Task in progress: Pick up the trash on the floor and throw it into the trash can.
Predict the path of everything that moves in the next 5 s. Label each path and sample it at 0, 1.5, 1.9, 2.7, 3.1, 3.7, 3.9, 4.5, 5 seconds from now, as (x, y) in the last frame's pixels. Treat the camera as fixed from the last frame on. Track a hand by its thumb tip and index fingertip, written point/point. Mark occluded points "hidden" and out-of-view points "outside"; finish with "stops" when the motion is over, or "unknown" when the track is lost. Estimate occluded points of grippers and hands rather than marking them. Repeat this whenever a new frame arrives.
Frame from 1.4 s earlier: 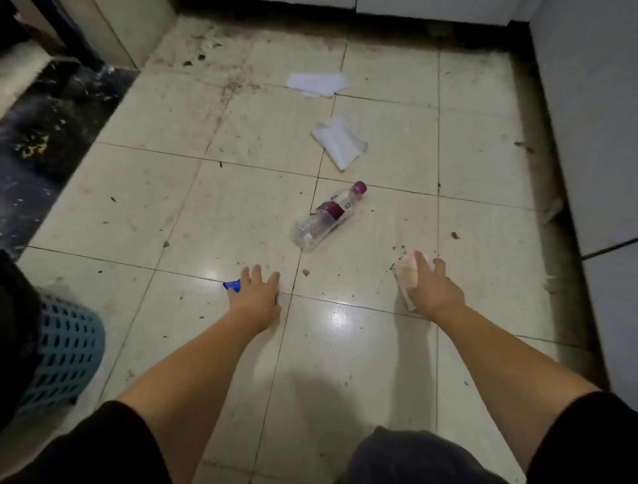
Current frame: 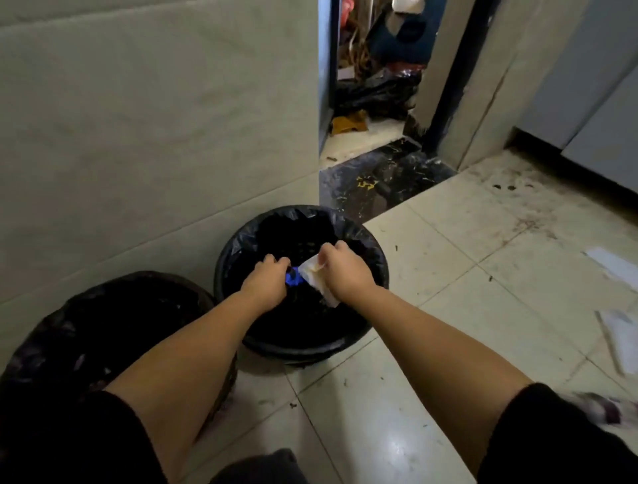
blue wrapper: (292, 276) hidden hidden (291, 310) stops
small whitish packet: (317, 276) hidden hidden (326, 311) stops
clear bottle with purple cap: (603, 409) (626, 417) (595, 420) (325, 263) (160, 321) (166, 353) (177, 365) (167, 372) hidden
pink paper: hidden outside outside (386, 263) (289, 298) (290, 309) (290, 313) (291, 324) (291, 324)
left hand: (281, 283)/(283, 268) (616, 434)/(614, 407) (579, 444)/(590, 399) (336, 316)/(299, 244) (182, 370)/(127, 308) (168, 391)/(144, 367) (175, 409)/(154, 382) (157, 384)/(147, 381) outside
right hand: (326, 263)/(325, 259) outside outside (403, 275)/(395, 264) (305, 305)/(299, 285) (197, 416)/(194, 376) (203, 411)/(217, 377) (183, 401)/(186, 366) outside/(398, 91)

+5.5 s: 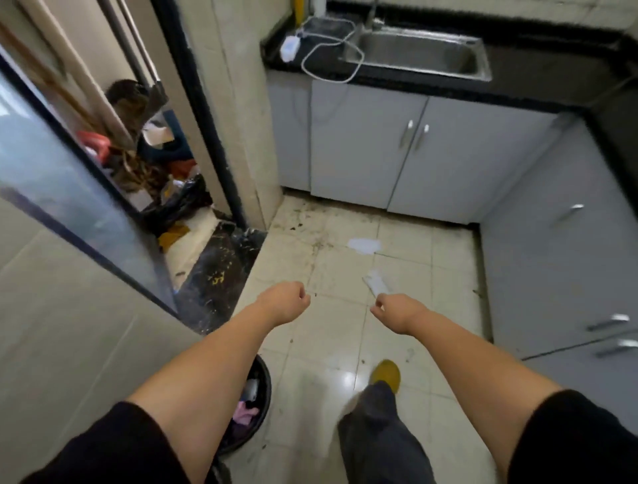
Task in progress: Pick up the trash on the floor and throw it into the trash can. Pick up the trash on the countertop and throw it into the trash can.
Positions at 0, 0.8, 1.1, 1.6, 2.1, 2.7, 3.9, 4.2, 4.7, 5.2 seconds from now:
flat white tissue: (364, 245) (364, 245) (364, 245) (366, 246) (373, 258) (323, 235) (239, 399) (238, 410) stops
creased white tissue: (376, 284) (376, 284) (376, 284) (377, 291) (390, 265) (344, 224) (248, 389) stops
left hand: (308, 293)/(301, 298) (387, 244)/(381, 245) (370, 258)/(369, 255) (363, 255)/(367, 250) (363, 254)/(362, 257) (306, 248)/(310, 249) (250, 407)/(238, 414) (225, 412)/(215, 413) (163, 375)/(163, 379) (207, 327)/(196, 347)
right hand: (373, 305)/(380, 306) (406, 249)/(408, 250) (385, 271)/(386, 262) (380, 281)/(379, 281) (397, 260)/(396, 262) (351, 217)/(349, 218) (250, 390)/(251, 381) (240, 382)/(235, 366) (195, 347)/(197, 332) (271, 306)/(284, 311)

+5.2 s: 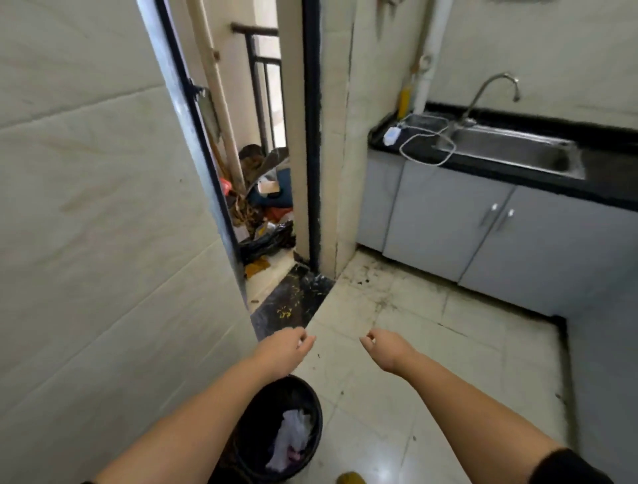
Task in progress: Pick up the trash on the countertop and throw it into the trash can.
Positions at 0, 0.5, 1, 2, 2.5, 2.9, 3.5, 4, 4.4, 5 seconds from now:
large red-labeled bottle: hidden outside outside outside outside outside (480, 442) outside outside outside
left hand: (314, 335)/(303, 350) outside outside outside outside outside outside outside outside outside
right hand: (362, 334)/(370, 344) outside outside unknown

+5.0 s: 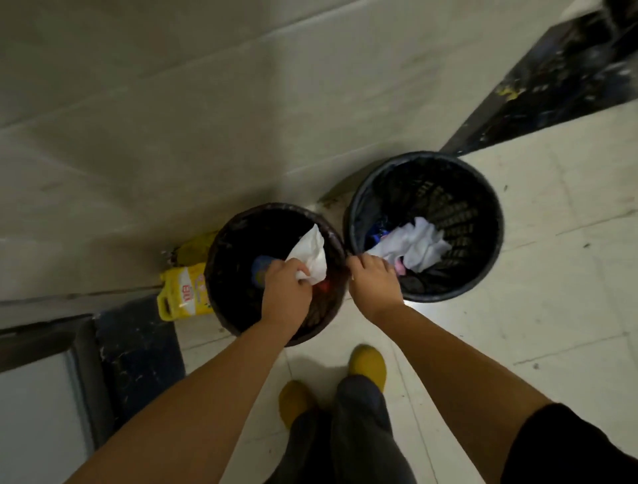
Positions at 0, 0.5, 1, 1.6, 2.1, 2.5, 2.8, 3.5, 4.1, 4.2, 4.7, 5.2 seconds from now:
torn white paper sheet: (308, 255) (395, 218) (387, 234) stops
left hand: (300, 280)/(305, 275) (398, 243)/(396, 230) (434, 238)/(432, 210) unknown
right hand: (354, 277)/(350, 260) (423, 308)/(424, 295) (480, 284)/(481, 258) unknown

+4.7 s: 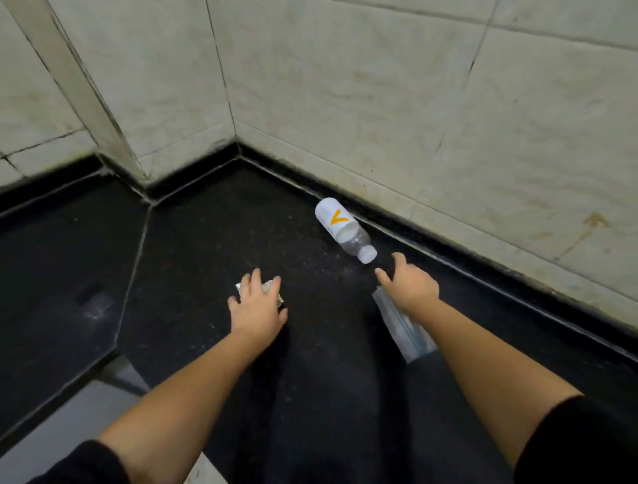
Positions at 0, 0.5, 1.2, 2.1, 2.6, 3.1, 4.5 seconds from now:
clear zip bag: (405, 324) (366, 304) (397, 416) hidden hidden hidden hidden
crumpled foil ball: (258, 292) (265, 290) (238, 448) hidden hidden hidden hidden
small bottle with white and orange label: (345, 230) (340, 229) (298, 325) hidden hidden hidden hidden
left hand: (285, 307)/(276, 276) (281, 293)/(275, 275) (249, 461)/(224, 435) unknown
right hand: (378, 268)/(393, 254) (349, 256)/(370, 255) (336, 361)/(357, 340) unknown

